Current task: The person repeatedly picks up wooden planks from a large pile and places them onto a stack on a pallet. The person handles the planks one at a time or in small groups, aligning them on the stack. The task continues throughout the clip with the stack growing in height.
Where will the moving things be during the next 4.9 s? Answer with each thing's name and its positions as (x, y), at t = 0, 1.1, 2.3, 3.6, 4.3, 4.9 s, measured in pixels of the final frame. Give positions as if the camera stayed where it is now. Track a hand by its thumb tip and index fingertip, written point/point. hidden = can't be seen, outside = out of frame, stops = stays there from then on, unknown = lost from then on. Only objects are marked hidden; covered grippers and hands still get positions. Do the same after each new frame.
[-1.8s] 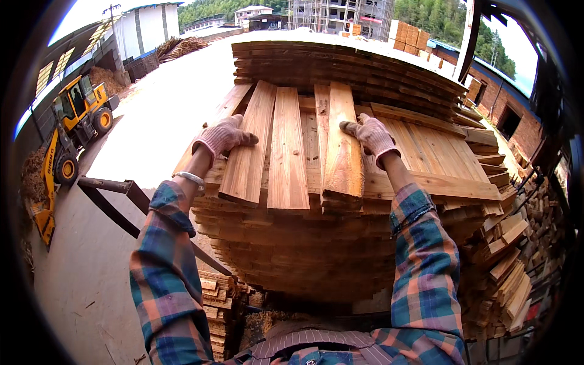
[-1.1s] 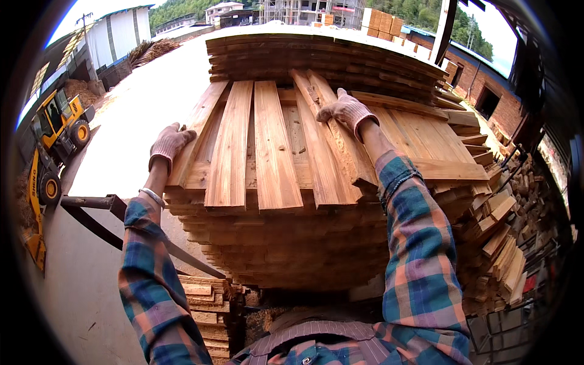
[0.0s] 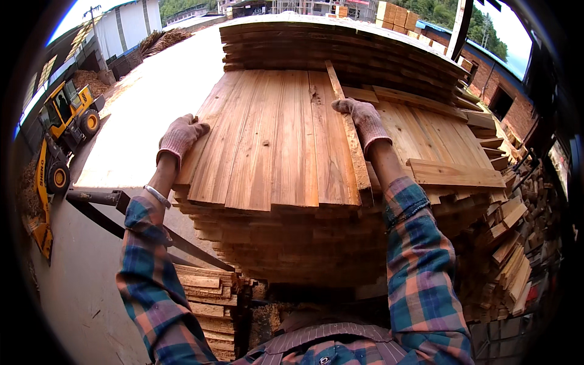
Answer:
reddish grained plank: (224, 132) (222, 119) stops
plank with a dark knot: (330, 137) (324, 126) stops
rough sawdust-covered plank: hidden hidden hidden (496, 277) (494, 175) (451, 147)
thick pale plank: hidden hidden hidden (493, 283) (470, 175) (432, 150)
left hand: (207, 126)/(195, 121) (196, 127)/(176, 104) (430, 281)/(421, 264) (471, 303)/(471, 283) (391, 189)/(354, 148) (283, 147)/(264, 131)
right hand: (339, 103)/(333, 106) (338, 137)/(336, 120) (421, 283)/(433, 265) (493, 285)/(483, 282) (493, 152)/(476, 148) (431, 140)/(439, 117)

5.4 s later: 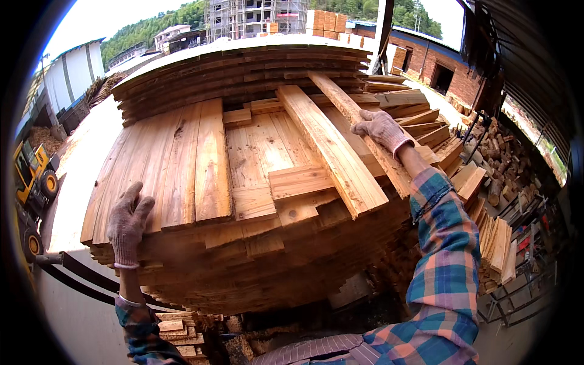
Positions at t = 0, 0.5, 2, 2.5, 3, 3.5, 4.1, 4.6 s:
rough sawdust-covered plank: (363, 130) (252, 163) (358, 141) stops
bundle of wide-grained planks: hidden hidden hidden (473, 200) (448, 235) (449, 210) (217, 172) (235, 166)
left hand: (149, 201)/(139, 188) (151, 198)/(136, 185) (337, 274)/(336, 255) (442, 221)/(437, 204) (430, 266)/(420, 249) (363, 321)/(361, 265) (166, 198)/(161, 186) (162, 203)/(155, 189)
right hand: (350, 127)/(355, 122) (241, 152)/(243, 142) (462, 183)/(465, 178) (451, 216)/(456, 209) (447, 234)/(433, 242) (464, 201)/(425, 187) (246, 128)/(260, 131) (237, 145)/(236, 127)

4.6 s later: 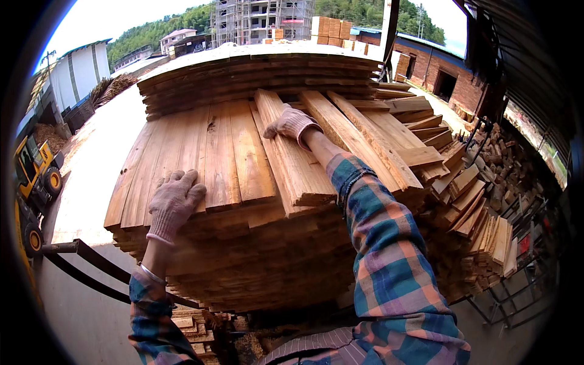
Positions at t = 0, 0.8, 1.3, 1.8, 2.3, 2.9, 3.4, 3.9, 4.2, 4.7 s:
rough sawdust-covered plank: (376, 139) (376, 139) (376, 139) (371, 120) (268, 151) (206, 217) (176, 186) (155, 198) (140, 144) (187, 112)
thick pale plank: (347, 137) (347, 137) (347, 137) (373, 131) (267, 162) (212, 223) (199, 203) (199, 203) (154, 202) (176, 197)
bundle of wide-grained planks: (292, 151) (317, 148) (326, 141) (282, 190) stops
left hand: (202, 188)/(194, 176) (201, 188)/(190, 174) (205, 187)/(196, 173) (209, 179)/(192, 168) (233, 249)/(220, 217) (220, 261)/(220, 239) (232, 224)/(224, 206) (250, 246)/(233, 221) (219, 175)/(196, 149) (235, 193)/(226, 168)
right hand: (270, 141)/(267, 125) (310, 136)/(314, 134) (326, 131)/(324, 129) (377, 126)/(376, 111) (371, 205)/(353, 151) (300, 217)/(254, 175) (260, 192)/(225, 140) (230, 195)/(196, 152) (223, 146)/(204, 117) (214, 121)/(206, 111)

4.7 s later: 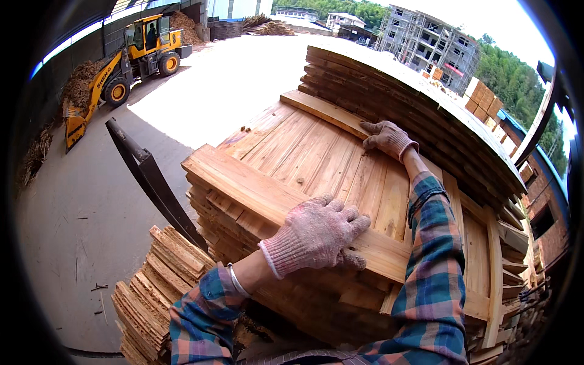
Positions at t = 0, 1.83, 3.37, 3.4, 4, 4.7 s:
thick pale plank: (287, 205) (460, 337) stops
bundle of knotty planks: hidden outside (492, 332) (492, 333) (505, 326) (507, 335)
right hand: (365, 144)/(362, 125) outside (481, 335)/(479, 333) (480, 334)/(478, 332) outside (500, 349)/(495, 347)

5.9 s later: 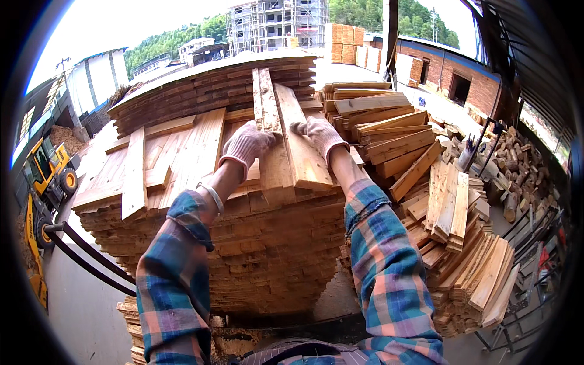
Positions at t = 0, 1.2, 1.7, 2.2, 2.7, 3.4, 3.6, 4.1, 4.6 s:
bundle of knotty planks: (287, 132) (276, 152) (265, 156) (258, 154) (241, 152) (264, 148) stops
light wooden plank: hidden hidden hidden (441, 195) (443, 196) (333, 140) (324, 139) (325, 134) (319, 129)
left hand: (276, 134)/(268, 137) (253, 153)/(243, 148) (212, 143)/(206, 140) (199, 152)/(197, 146) (188, 157)/(186, 149) (217, 154)/(206, 143) (219, 156)/(207, 146) (137, 208)/(139, 195) (126, 190)/(135, 194)
right hand: (301, 129)/(293, 123) (330, 135)/(330, 128) (311, 137)/(314, 127) (348, 141)/(358, 127) (428, 213)/(436, 206) (349, 150)/(347, 148) (341, 147)/(342, 149) (329, 132)/(333, 123) (147, 198)/(153, 181)

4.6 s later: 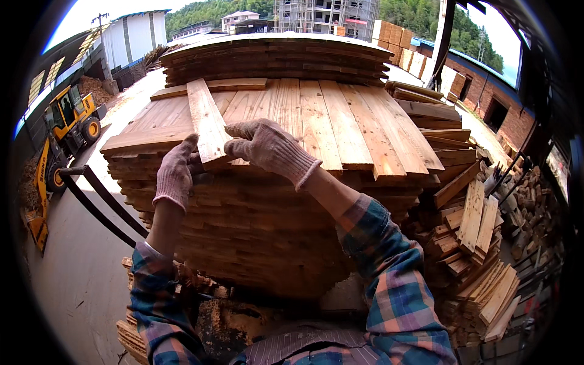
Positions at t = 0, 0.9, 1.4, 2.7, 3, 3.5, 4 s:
narrow pale plank: (208, 120) (263, 175) (328, 174) (347, 133) (372, 139) stops
orange knotty plank: (456, 185) (456, 185) (456, 185) (456, 185) (456, 185) (458, 182) (469, 193)
pale knotty plank: (472, 214) (472, 214) (472, 214) (472, 214) (472, 214) (463, 217) (482, 204)
left hand: (193, 133)/(199, 141) (302, 271)/(305, 251) (169, 135)/(162, 120) (187, 121)/(190, 116) (267, 163)/(270, 143) (436, 200)/(428, 187) (470, 216)/(459, 214)
right hand: (229, 146)/(234, 130) (283, 222)/(275, 173) (356, 184)/(350, 157) (352, 156)/(350, 129) (449, 188)/(463, 170) (457, 217)/(469, 210) (477, 204)/(473, 203)

